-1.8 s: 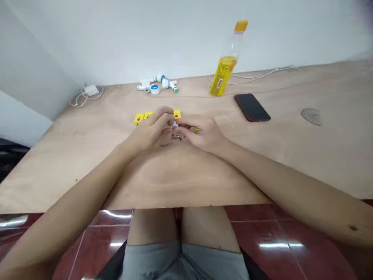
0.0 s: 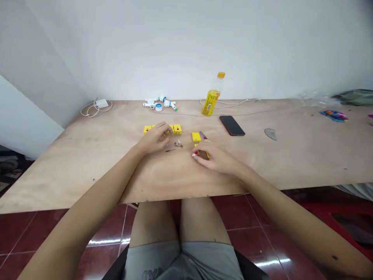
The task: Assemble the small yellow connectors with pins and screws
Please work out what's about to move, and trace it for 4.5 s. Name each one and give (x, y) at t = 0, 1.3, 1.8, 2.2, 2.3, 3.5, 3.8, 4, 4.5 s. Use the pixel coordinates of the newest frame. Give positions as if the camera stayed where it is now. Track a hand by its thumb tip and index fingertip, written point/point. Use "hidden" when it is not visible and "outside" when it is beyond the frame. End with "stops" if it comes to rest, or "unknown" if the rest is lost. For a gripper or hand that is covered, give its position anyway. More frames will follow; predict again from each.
open yellow plug housing: (202, 155) (193, 162) (186, 161) (188, 160) stops
red and white push button: (168, 132) (182, 143) (176, 149) (181, 159) stops
left hand: (166, 137)/(171, 136) (185, 145)/(183, 142) (181, 151)/(179, 150) (186, 161)/(185, 158) (186, 160)/(186, 158) (186, 163)/(186, 162) stops
right hand: (195, 156)/(194, 157) (197, 167)/(192, 159) (189, 164)/(189, 154) (188, 167)/(185, 159) (188, 167)/(185, 159) (188, 164)/(188, 157) (188, 164)/(191, 159) (188, 165)/(189, 159) (188, 163)/(185, 156)

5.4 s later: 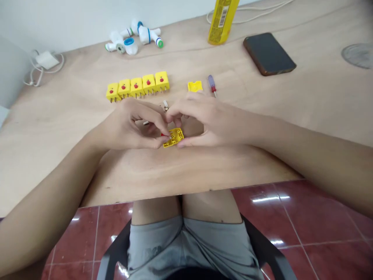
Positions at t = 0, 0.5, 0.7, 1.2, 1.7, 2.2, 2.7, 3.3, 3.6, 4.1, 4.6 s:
open yellow plug housing: (174, 138) (174, 137) (174, 137) (174, 137) (174, 137) (174, 137) (174, 135) (176, 128) stops
red and white push button: (164, 135) (165, 135) (169, 136) (169, 135) (170, 136) (170, 138) (166, 131) (166, 131) (166, 131) (166, 131) (170, 127)
left hand: (171, 144)/(170, 142) (166, 145)/(171, 139) (168, 145)/(172, 141) (170, 142)/(172, 142) (171, 143)/(173, 144) (167, 144)/(174, 144) (141, 83)/(125, 111) (132, 89)/(116, 103) (130, 98)/(118, 101) (140, 113)/(144, 112) (141, 115)/(146, 116)
right hand: (175, 143)/(168, 129) (175, 145)/(174, 135) (176, 145)/(175, 135) (175, 146)/(173, 135) (175, 145)/(173, 134) (176, 145)/(175, 135) (178, 143)/(174, 133) (172, 75)/(189, 88) (157, 69)/(201, 79) (171, 115)/(171, 118) (175, 138)/(168, 130)

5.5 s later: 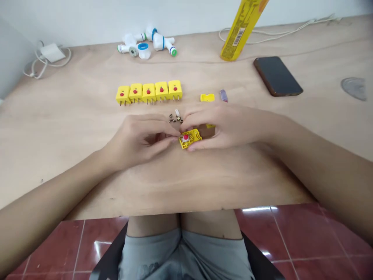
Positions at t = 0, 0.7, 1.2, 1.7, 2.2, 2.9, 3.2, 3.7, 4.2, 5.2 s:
metal plug pin: (153, 121) (153, 121) (153, 121) (153, 121) (153, 121) (153, 121) (153, 121) (153, 121) (155, 123) (159, 127)
left hand: (176, 139)/(181, 140) (177, 140)/(184, 143) (179, 143)/(185, 146) (177, 141)/(184, 147) (177, 142)/(181, 151) (178, 144)/(184, 145) (175, 142)/(183, 148) (163, 131)/(172, 130) (177, 147)/(182, 130) (153, 130)/(155, 126)

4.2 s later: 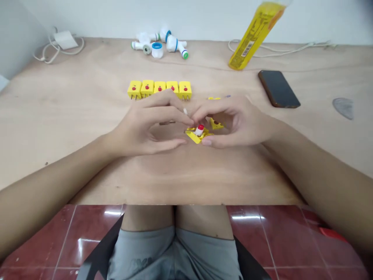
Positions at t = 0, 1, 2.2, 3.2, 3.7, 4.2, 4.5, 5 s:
open yellow plug housing: (197, 135) (198, 139) (192, 131) stops
red and white push button: (200, 130) (194, 137) (189, 128) stops
metal plug pin: (166, 123) (168, 123) (184, 128) hidden hidden hidden hidden hidden
left hand: (186, 142)/(194, 126) (161, 125)/(164, 121) (182, 131)/(184, 132) (181, 135)/(184, 139) (181, 134)/(184, 138) (180, 134)/(183, 138) (180, 133)/(184, 137) (178, 132)/(186, 135)
right hand: (199, 143)/(192, 132) (196, 149)/(192, 139) (195, 130)/(194, 134) (195, 130)/(196, 136) (197, 130)/(194, 136) (196, 130)/(198, 136) (196, 130)/(198, 135) (198, 135)/(198, 134)

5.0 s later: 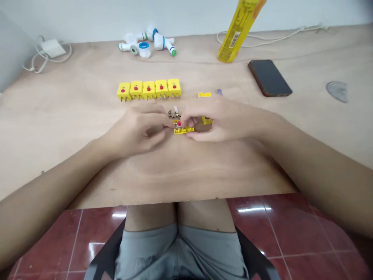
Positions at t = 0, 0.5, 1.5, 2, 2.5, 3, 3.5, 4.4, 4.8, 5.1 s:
open yellow plug housing: (184, 128) (182, 128) (182, 128) (182, 128) (182, 128) (182, 128) (183, 128) (184, 127) (187, 127) (194, 129)
red and white push button: (179, 124) (179, 124) (179, 125) (179, 125) (179, 124) (179, 124) (179, 124) (182, 124) (189, 118) (195, 118)
metal plug pin: hidden hidden hidden hidden hidden hidden hidden (173, 127) (180, 127) (189, 126)
metal plug pin: hidden (172, 129) (170, 128) (171, 129) (171, 129) hidden hidden (174, 132) (185, 131) (199, 129)
left hand: (169, 130)/(176, 133) (172, 132)/(180, 131) (171, 130)/(178, 132) (171, 130)/(176, 134) (171, 130)/(176, 132) (172, 131)/(175, 135) (171, 129)/(172, 138) (171, 137)/(177, 129) (177, 138)/(186, 121) unknown
right hand: (189, 132)/(189, 131) (185, 128)/(191, 132) (189, 127)/(190, 132) (188, 130)/(189, 134) (188, 131)/(187, 133) (186, 134)/(188, 136) (185, 134)/(189, 137) (189, 135)/(191, 134) (196, 139)/(195, 116) (205, 139)/(193, 105)

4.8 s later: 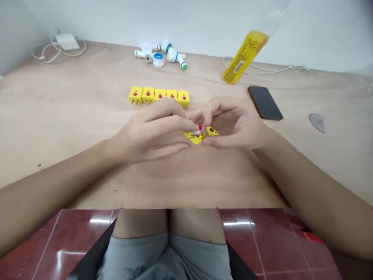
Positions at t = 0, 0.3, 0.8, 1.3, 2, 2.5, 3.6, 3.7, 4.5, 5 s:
open yellow plug housing: (196, 137) (204, 140) (203, 143) (196, 140) (186, 141) stops
red and white push button: (199, 129) (207, 130) (206, 133) (200, 134) (181, 140) stops
metal plug pin: (188, 135) (200, 137) (199, 139) (189, 138) (172, 141) stops
metal plug pin: (193, 140) (210, 141) (209, 143) (197, 144) (173, 146) stops
small brass terminal: hidden hidden hidden hidden (178, 123) (179, 123) (186, 117) (187, 116) (185, 118) (189, 132)
right hand: (204, 149)/(207, 128) (215, 150)/(209, 119) (209, 152)/(203, 125) (207, 155)/(202, 126) (199, 116)/(193, 119) (189, 124)/(184, 128) (186, 118)/(190, 114) (187, 117)/(190, 114) (189, 118)/(185, 121) (191, 135)/(193, 136)

